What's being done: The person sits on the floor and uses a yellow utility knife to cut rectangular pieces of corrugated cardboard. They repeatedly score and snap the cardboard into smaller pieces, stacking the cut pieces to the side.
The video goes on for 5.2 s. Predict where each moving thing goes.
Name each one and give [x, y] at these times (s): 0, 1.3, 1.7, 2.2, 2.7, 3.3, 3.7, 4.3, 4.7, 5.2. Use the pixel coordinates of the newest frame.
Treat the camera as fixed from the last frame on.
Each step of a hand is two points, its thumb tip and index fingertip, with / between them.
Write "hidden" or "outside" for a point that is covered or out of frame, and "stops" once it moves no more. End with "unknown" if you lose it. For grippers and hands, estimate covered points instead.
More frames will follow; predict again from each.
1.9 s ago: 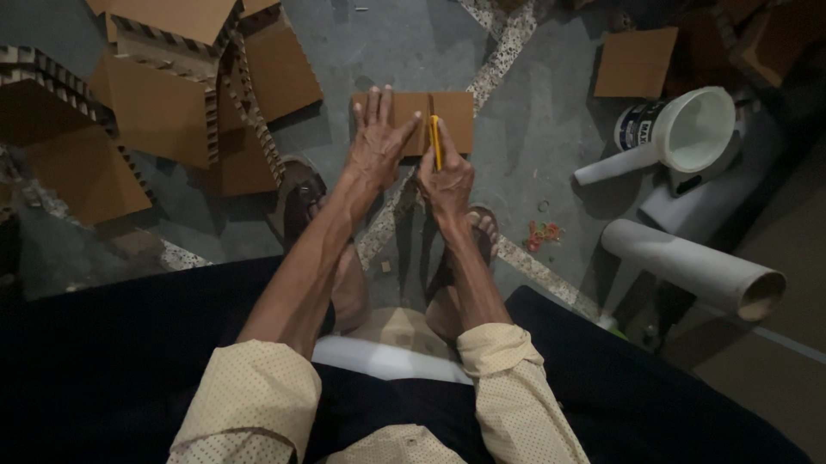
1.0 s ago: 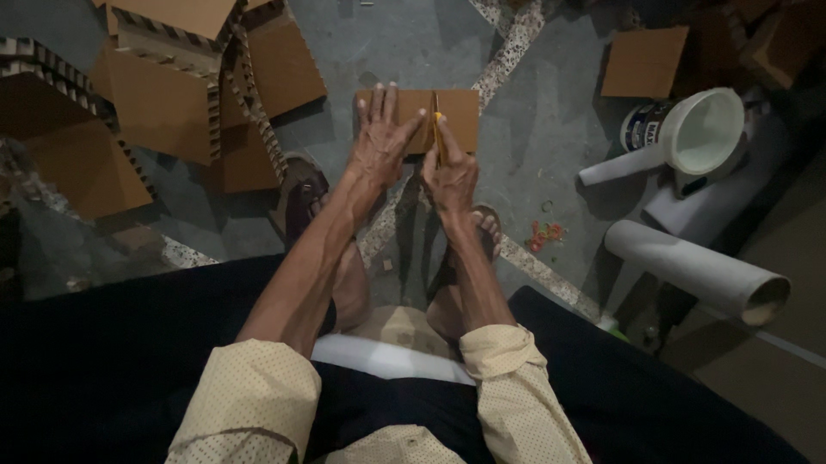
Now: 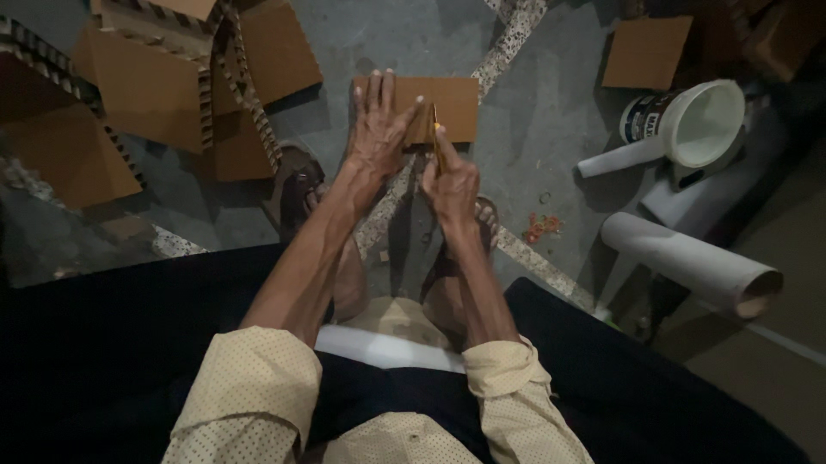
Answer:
yellow utility knife: [438, 144] [441, 131] [436, 123] [437, 153] [432, 165] [432, 154] [432, 156] [428, 176] [441, 187] [464, 172]
right hand: [438, 161]/[442, 127] [436, 140]/[447, 110] [435, 134]/[441, 104] [440, 161]/[436, 142] [428, 181]/[432, 161] [432, 170]/[429, 169] [427, 170]/[432, 165] [420, 196]/[428, 165] [432, 196]/[448, 171] [457, 160]/[461, 136]

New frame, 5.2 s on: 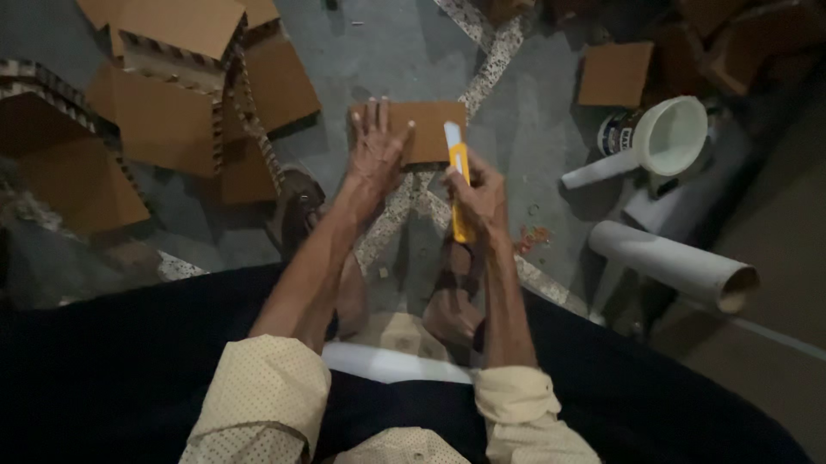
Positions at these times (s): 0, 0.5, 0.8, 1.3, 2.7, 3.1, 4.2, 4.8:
yellow utility knife: [460, 183] [433, 141] [432, 133] [428, 181] [425, 210] stops
brown honeycomb cardboard piece: [408, 133] [411, 129] [412, 130] [409, 128] [449, 182] [452, 163] outside outside
left hand: [395, 172]/[412, 122] [400, 165]/[413, 117] [397, 169]/[416, 115] [404, 165]/[414, 115] [463, 168]/[463, 140] [444, 179]/[434, 113] outside outside
right hand: [453, 171]/[456, 149] [430, 144]/[438, 117] [431, 130]/[435, 112] [429, 185]/[424, 174] [468, 141]/[473, 129] [646, 84]/[618, 96] [309, 54]/[321, 28] outside

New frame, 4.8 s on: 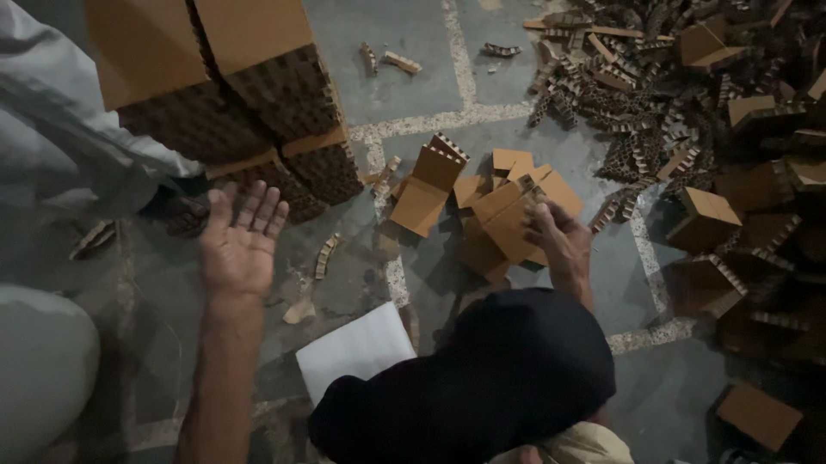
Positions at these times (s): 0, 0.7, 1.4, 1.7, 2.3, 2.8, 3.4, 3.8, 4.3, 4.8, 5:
stack of cardboard rectangles: [161, 90] [161, 90] [223, 123] [263, 145] [218, 202] [678, 318] [598, 335] [577, 319] [606, 313] [653, 312] [717, 325]
brown honeycomb cardboard piece: [145, 45] [145, 45] [215, 86] [255, 113] [213, 176] [685, 313] [602, 329] [581, 315] [586, 313] [594, 316] [615, 323]
left hand: [214, 200]/[235, 186] [160, 190]/[178, 175] [144, 135]/[223, 119] [231, 166]/[271, 155] [269, 235]/[269, 218] [505, 258]/[483, 201] [555, 267]/[539, 285] [517, 266]/[506, 274] [528, 269]/[546, 282] [543, 267]/[536, 273] [589, 288]/[564, 245]
right hand: [542, 208]/[537, 202] [509, 144]/[496, 133] [469, 115]/[471, 101] [437, 156]/[444, 150] [276, 298]/[226, 232] [683, 426]/[770, 320] [601, 325]/[588, 328] [551, 353]/[546, 364] [601, 364]/[584, 355] [589, 383]/[604, 375] [526, 383]/[566, 395]

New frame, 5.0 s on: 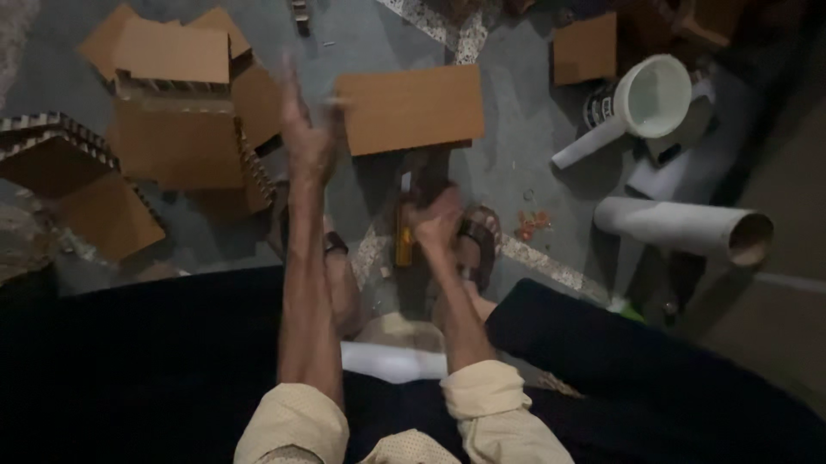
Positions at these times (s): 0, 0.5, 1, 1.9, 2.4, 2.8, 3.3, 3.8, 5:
yellow utility knife: [404, 229] [489, 211] [442, 106] [442, 180] [451, 110] [444, 112] [444, 110] [442, 106] [440, 168]
brown honeycomb cardboard piece: [409, 110] [429, 102] [431, 100] [428, 101] [422, 105] stops
left hand: [338, 109]/[287, 53] [414, 146]/[411, 66] [404, 124]/[411, 59] [402, 134]/[413, 52] [408, 154]/[423, 90] [412, 150]/[423, 89] [409, 129]/[422, 90] [410, 148]/[423, 88] [401, 150]/[412, 78]
right hand: [407, 203]/[446, 182] [484, 208]/[489, 195] [444, 120]/[449, 81] [445, 194]/[450, 171] [451, 124]/[458, 81] [450, 128]/[453, 87] [453, 130]/[454, 91] [452, 125]/[452, 86] [444, 189]/[451, 149]

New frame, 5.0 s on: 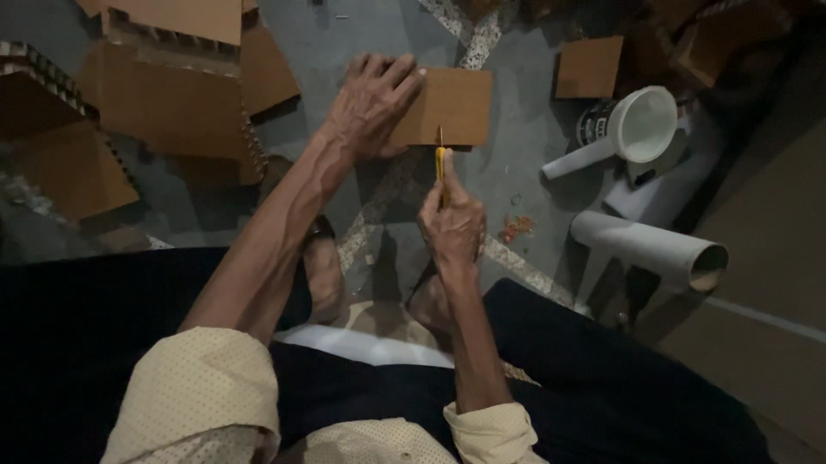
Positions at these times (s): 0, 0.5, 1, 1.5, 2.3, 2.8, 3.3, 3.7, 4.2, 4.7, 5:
yellow utility knife: [440, 170] [459, 197] [453, 114] [448, 120] [544, 213] [480, 235] [477, 258] [577, 200] [532, 137] [495, 153] [542, 135]
brown honeycomb cardboard piece: [422, 107] [423, 107] [421, 112] [426, 107] [494, 179] [456, 255] [432, 286] [431, 273] [88, 63] outside outside
brown honeycomb cardboard piece: hidden hidden hidden hidden [447, 119] [447, 119] [447, 119] [447, 119] [447, 119] [417, 109] [441, 113]
left hand: [398, 145]/[417, 73] [399, 150]/[417, 74] [403, 153]/[418, 80] [406, 152]/[419, 79] [486, 242]/[488, 118] [460, 267]/[454, 237] [430, 246]/[428, 248] [411, 270]/[413, 238] [188, 153]/outside [338, 147]/[379, 89] [363, 101]/[362, 71]
right hand: [439, 190]/[450, 150] [451, 207]/[470, 173] [457, 133]/[464, 92] [455, 134]/[456, 118] [547, 184]/[522, 203] [466, 204]/[446, 218] [435, 258]/[456, 229] [548, 188]/[529, 207] [495, 141]/[519, 130] [470, 161]/[496, 132] [508, 145]/[535, 114]

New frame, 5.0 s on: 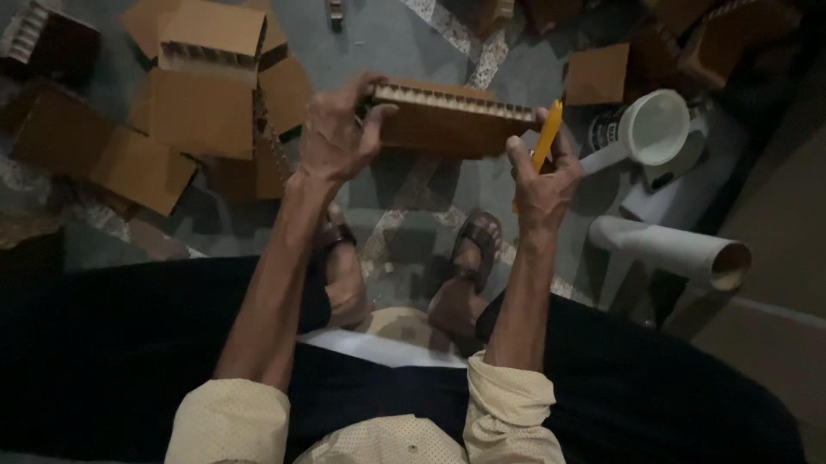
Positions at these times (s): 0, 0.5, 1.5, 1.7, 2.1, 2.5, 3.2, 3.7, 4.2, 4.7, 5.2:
yellow utility knife: [546, 138] [493, 141] [447, 119] [446, 152] [442, 228] [461, 146] [458, 141] [459, 137] [453, 119] [451, 166] [451, 193]
brown honeycomb cardboard piece: [452, 121] [434, 120] [435, 126] [437, 129] [431, 125] [435, 125] [433, 123] [437, 123] [434, 126] stops
left hand: [382, 113]/[380, 87] [414, 162]/[409, 66] [415, 160]/[417, 84] [413, 136]/[423, 78] [414, 173]/[435, 92] [429, 164]/[439, 103] [427, 164]/[436, 100] [423, 163]/[436, 101] [427, 158]/[435, 103] [422, 157]/[434, 103] [416, 164]/[432, 103]
right hand: [515, 147]/[539, 120] [479, 156]/[497, 132] [452, 131]/[449, 128] [448, 163]/[451, 139] [438, 231]/[456, 193] [456, 150]/[472, 117] [456, 150]/[468, 118] [457, 147]/[467, 114] [457, 131]/[458, 100] [452, 183]/[456, 149] [453, 212]/[458, 179]

